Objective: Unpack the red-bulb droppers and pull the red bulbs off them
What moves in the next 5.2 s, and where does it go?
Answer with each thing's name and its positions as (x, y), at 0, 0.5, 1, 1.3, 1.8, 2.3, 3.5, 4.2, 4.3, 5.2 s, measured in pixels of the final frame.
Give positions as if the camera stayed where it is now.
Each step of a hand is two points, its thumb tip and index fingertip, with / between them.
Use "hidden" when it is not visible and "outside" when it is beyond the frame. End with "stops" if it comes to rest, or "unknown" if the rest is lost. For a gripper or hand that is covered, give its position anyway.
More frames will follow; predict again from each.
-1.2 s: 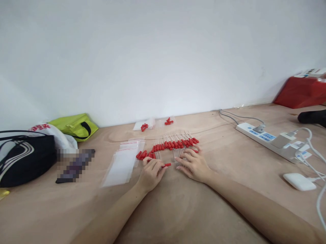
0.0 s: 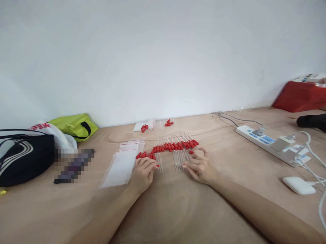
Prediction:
red dropper bulb: (157, 165) (140, 149) hidden hidden hidden hidden hidden hidden hidden hidden
red dropper bulb: hidden hidden hidden hidden hidden (169, 164) (158, 168) (136, 150) (137, 150) hidden
clear glass dropper tube: hidden hidden hidden hidden hidden (176, 155) (187, 163) hidden hidden hidden
left hand: (158, 166)/(160, 168) (140, 150)/(139, 146) (149, 148)/(147, 150) (164, 151)/(160, 148) (166, 146)/(168, 145) (164, 170)/(168, 170) (161, 167)/(162, 168) (136, 152)/(131, 148) (138, 152)/(133, 149) (153, 150)/(151, 153)
right hand: (184, 166)/(182, 166) (171, 158)/(167, 154) (162, 161)/(164, 165) (184, 154)/(182, 153) (190, 156)/(186, 156) (184, 162)/(181, 150) (189, 163)/(187, 163) (173, 162)/(169, 160) (168, 164)/(167, 161) (194, 151)/(192, 151)

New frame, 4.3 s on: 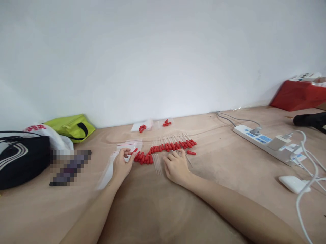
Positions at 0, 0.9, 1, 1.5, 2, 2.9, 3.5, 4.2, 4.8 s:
red dropper bulb: (151, 150) (152, 149) (152, 149) (158, 155) (170, 166) (171, 170) (153, 159) (133, 156) hidden
clear glass dropper tube: hidden hidden hidden (166, 148) (178, 164) (178, 170) (181, 162) hidden hidden
left hand: (135, 153)/(131, 151) (151, 151)/(149, 153) (151, 151)/(148, 154) (155, 158)/(155, 158) (166, 168)/(166, 168) (171, 170)/(170, 172) (150, 160)/(153, 157) (130, 153)/(131, 153) (156, 152)/(155, 154)
right hand: (166, 164)/(164, 162) (191, 152)/(190, 152) (190, 152)/(189, 152) (187, 158)/(185, 148) (180, 166)/(177, 163) (181, 170)/(181, 171) (186, 163)/(183, 162) (164, 164)/(164, 161) (182, 156)/(181, 154)

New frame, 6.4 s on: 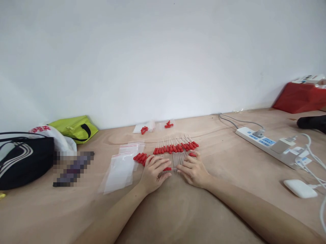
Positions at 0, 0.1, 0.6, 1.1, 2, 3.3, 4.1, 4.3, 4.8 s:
red dropper bulb: (168, 169) (169, 171) (160, 169) hidden hidden hidden hidden hidden hidden
clear glass dropper tube: (175, 169) (176, 170) (186, 168) hidden hidden hidden hidden hidden hidden
red dropper bulb: hidden hidden hidden hidden (181, 157) (194, 156) stops
red dropper bulb: hidden hidden hidden hidden hidden (159, 155) (173, 166) (172, 170) (172, 173)
clear glass dropper tube: hidden hidden hidden hidden hidden (166, 147) (179, 167) (178, 170) (180, 173)
left hand: (170, 173)/(172, 165) (170, 172)/(172, 169) (160, 169)/(162, 171) (148, 163)/(152, 155) (174, 161)/(171, 156) (156, 160)/(157, 163) (172, 172)/(174, 163) (173, 171)/(174, 169) (170, 171)/(171, 174)
right hand: (179, 170)/(177, 168) (180, 170)/(177, 170) (188, 168)/(186, 168) (173, 163)/(169, 159) (185, 157)/(183, 158) (200, 151)/(197, 150) (183, 167)/(181, 166) (183, 170)/(181, 170) (185, 172)/(184, 172)

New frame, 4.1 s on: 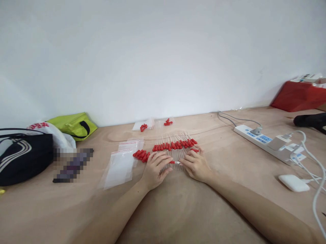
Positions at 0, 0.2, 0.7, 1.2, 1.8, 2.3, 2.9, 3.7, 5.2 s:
red dropper bulb: (172, 162) (171, 166) (171, 169) (142, 146) (136, 152) hidden hidden hidden hidden
clear glass dropper tube: (178, 163) (177, 166) (179, 169) (178, 152) hidden hidden hidden hidden hidden
red dropper bulb: hidden hidden (154, 148) (154, 148) (154, 148) (154, 148) (152, 142) (173, 165) (137, 141)
clear glass dropper tube: hidden hidden hidden hidden hidden hidden (154, 136) (178, 166) (176, 152)
left hand: (170, 168)/(173, 160) (172, 167)/(173, 165) (168, 167)/(169, 170) (141, 150)/(143, 143) (136, 148)/(136, 150) (150, 145)/(149, 145) (153, 142)/(152, 144) (172, 167)/(172, 166) (135, 144)/(138, 140)
right hand: (181, 163)/(179, 163) (181, 166)/(180, 166) (183, 168)/(182, 168) (181, 157)/(176, 153) (164, 166)/(168, 160) (173, 163)/(176, 159) (189, 154)/(188, 156) (180, 166)/(177, 163) (180, 156)/(175, 153)

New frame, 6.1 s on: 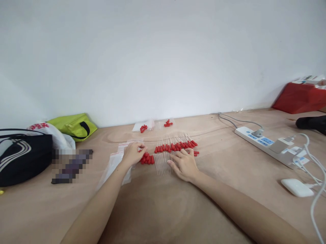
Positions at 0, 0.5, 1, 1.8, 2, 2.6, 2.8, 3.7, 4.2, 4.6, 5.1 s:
red dropper bulb: (156, 150) (155, 149) (152, 141) (171, 166) (172, 168) (157, 157) (139, 140) (134, 153) hidden hidden hidden
clear glass dropper tube: hidden hidden (155, 132) (177, 167) (177, 168) (183, 158) (176, 153) hidden hidden hidden hidden
left hand: (146, 148)/(145, 149) (156, 147)/(153, 149) (154, 141)/(154, 144) (173, 167)/(173, 164) (172, 168)/(173, 168) (153, 160)/(158, 154) (138, 143)/(139, 138) (134, 150)/(134, 152) (166, 148)/(164, 150) (173, 143)/(170, 148) (166, 168)/(165, 168)
right hand: (168, 161)/(169, 158) (197, 153)/(191, 152) (195, 152)/(189, 152) (180, 166)/(179, 165) (180, 168)/(180, 169) (191, 160)/(187, 157) (182, 157)/(178, 155) (166, 173)/(172, 161) (194, 157)/(193, 154) (194, 155)/(192, 154) (185, 169)/(182, 155)

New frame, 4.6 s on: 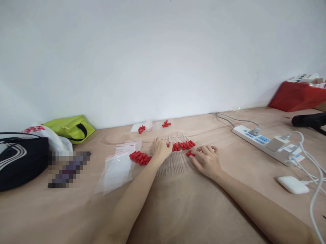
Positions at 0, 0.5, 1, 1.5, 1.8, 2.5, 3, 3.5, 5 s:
red dropper bulb: hidden (166, 169) (171, 170) (170, 174) (160, 170) (136, 146) (132, 154) hidden hidden
clear glass dropper tube: hidden (176, 168) (177, 170) (178, 174) (186, 168) (184, 157) hidden hidden hidden
red-bulb glass dropper: hidden hidden hidden hidden (156, 150) (156, 150) (156, 150) (156, 149) (172, 168)
left hand: (172, 144)/(168, 148) (164, 169)/(163, 169) (171, 171)/(172, 168) (171, 173)/(169, 175) (163, 169)/(164, 171) (135, 147)/(131, 142) (133, 149)/(132, 150) (157, 147)/(153, 151) (169, 168)/(169, 168)
right hand: (192, 156)/(191, 154) (183, 169)/(180, 156) (181, 170)/(179, 168) (183, 175)/(182, 176) (191, 167)/(189, 169) (186, 161)/(184, 157) (186, 161)/(184, 157) (199, 151)/(197, 153) (180, 169)/(177, 164)

